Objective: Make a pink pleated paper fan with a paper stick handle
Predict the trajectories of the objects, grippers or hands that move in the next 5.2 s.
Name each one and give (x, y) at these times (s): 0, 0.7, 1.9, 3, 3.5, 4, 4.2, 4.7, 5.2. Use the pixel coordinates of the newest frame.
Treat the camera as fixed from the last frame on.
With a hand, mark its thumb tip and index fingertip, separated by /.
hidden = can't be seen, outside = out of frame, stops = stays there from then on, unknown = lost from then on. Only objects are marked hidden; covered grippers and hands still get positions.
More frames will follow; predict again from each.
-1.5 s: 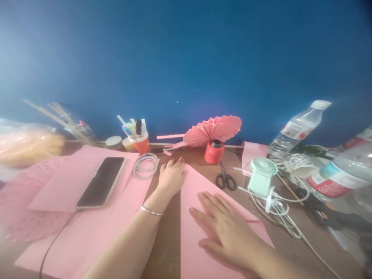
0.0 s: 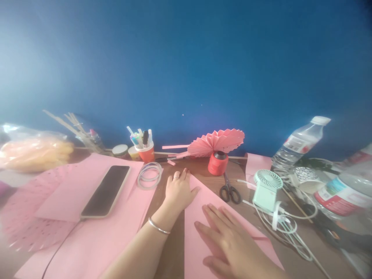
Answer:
folded pink paper sheet: (212, 236) (215, 244) (216, 244) (216, 245) (213, 248) (224, 272) (223, 278) (221, 271) (215, 268)
left hand: (197, 187)/(190, 171) (194, 183)/(189, 169) (201, 193)/(204, 178) (206, 197)/(211, 183) (206, 199)/(212, 187) (196, 225)/(196, 202) (194, 234)/(192, 207) (195, 231)/(191, 204) (181, 232)/(169, 203)

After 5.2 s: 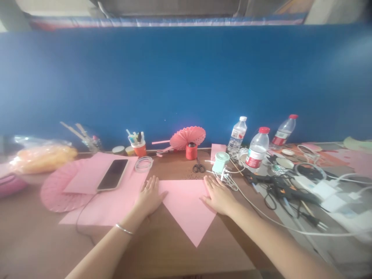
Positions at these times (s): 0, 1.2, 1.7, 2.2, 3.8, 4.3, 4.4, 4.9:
folded pink paper sheet: (187, 205) (165, 193) (180, 202) (184, 196) (187, 187) (188, 186) (187, 186) (183, 195)
white craft knife: hidden hidden hidden hidden hidden hidden (133, 129) (176, 141)
left hand: (167, 191)/(158, 178) (152, 182)/(151, 188) (160, 199)/(161, 187) (170, 194)/(179, 184) (135, 129)/(132, 131) unknown
right hand: (201, 196)/(205, 177) (210, 180)/(203, 173) (201, 170)/(199, 173) (179, 210)/(178, 186) (184, 199)/(178, 188) (184, 198)/(178, 188) (184, 199)/(178, 188) (183, 200)/(181, 183)

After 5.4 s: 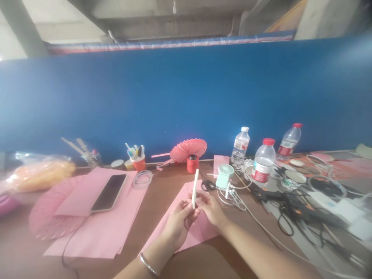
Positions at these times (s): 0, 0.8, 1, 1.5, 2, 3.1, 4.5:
folded pink paper sheet: (185, 219) (185, 219) (185, 219) (185, 219) (185, 219) (185, 219) (193, 221)
white craft knife: (195, 188) (192, 188) (191, 189) (190, 190) (190, 190) (191, 191) (205, 183)
left hand: (193, 204)/(193, 202) (194, 204)/(199, 207) (193, 203)/(199, 206) (195, 204)/(199, 207) (197, 205)/(198, 209) (199, 209)/(197, 218) (184, 224)/(180, 209)
right hand: (194, 199)/(190, 195) (196, 200)/(193, 194) (197, 199)/(194, 194) (198, 199)/(194, 193) (198, 200)/(193, 194) (196, 199)/(194, 201) (218, 179)/(208, 183)

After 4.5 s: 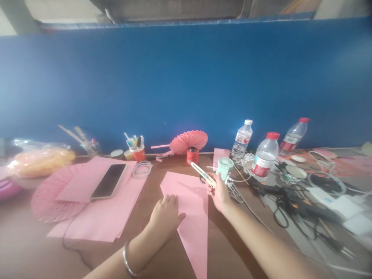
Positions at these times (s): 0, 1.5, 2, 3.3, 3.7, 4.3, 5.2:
folded pink paper sheet: (191, 211) (193, 198) (193, 197) (196, 197) (195, 196) stops
white craft knife: (203, 175) (191, 181) (190, 186) (191, 191) stops
left hand: (181, 213)/(178, 199) (193, 239)/(190, 211) (189, 243)/(189, 214) (183, 248)/(182, 215) (184, 243)/(183, 213) (184, 246)/(182, 215) (190, 242)/(187, 213)
right hand: (217, 172)/(207, 176) (199, 167)/(199, 175) (190, 181)/(197, 181) (190, 188)/(194, 193) stops

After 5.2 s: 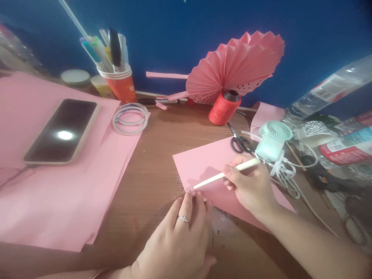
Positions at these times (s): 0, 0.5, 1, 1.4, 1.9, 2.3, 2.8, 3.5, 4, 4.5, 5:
folded pink paper sheet: (222, 181) (221, 180) (222, 181) (215, 185) (214, 184) (214, 184) (215, 186) (216, 187) (217, 187) (213, 190) (213, 191)
left hand: (215, 256)/(209, 205) (215, 252)/(210, 205) (214, 250)/(210, 205) (215, 251)/(203, 207) (215, 249)/(203, 207) (215, 249)/(203, 207) (213, 250)/(204, 208) (213, 251)/(203, 208) (213, 251)/(205, 208) (212, 252)/(203, 211) (212, 253)/(204, 212)

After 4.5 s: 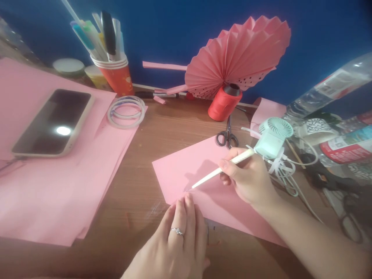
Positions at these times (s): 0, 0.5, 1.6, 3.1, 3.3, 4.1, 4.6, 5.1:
white craft knife: (223, 168) (224, 168) (223, 167) (225, 165) (225, 164) (217, 164) (220, 161) (222, 159)
left hand: (207, 248)/(199, 208) (206, 250)/(200, 208) (202, 247)/(200, 210) (198, 235)/(199, 208) (197, 235)/(197, 208) (191, 227)/(189, 212) (195, 230)/(192, 209) (204, 240)/(200, 199)
right hand: (218, 163)/(225, 170) (218, 163)/(226, 169) (218, 162)/(225, 168) (221, 158)/(231, 163) (221, 158)/(230, 164) (215, 157)/(220, 163) (218, 154)/(226, 160) (221, 151)/(227, 157)

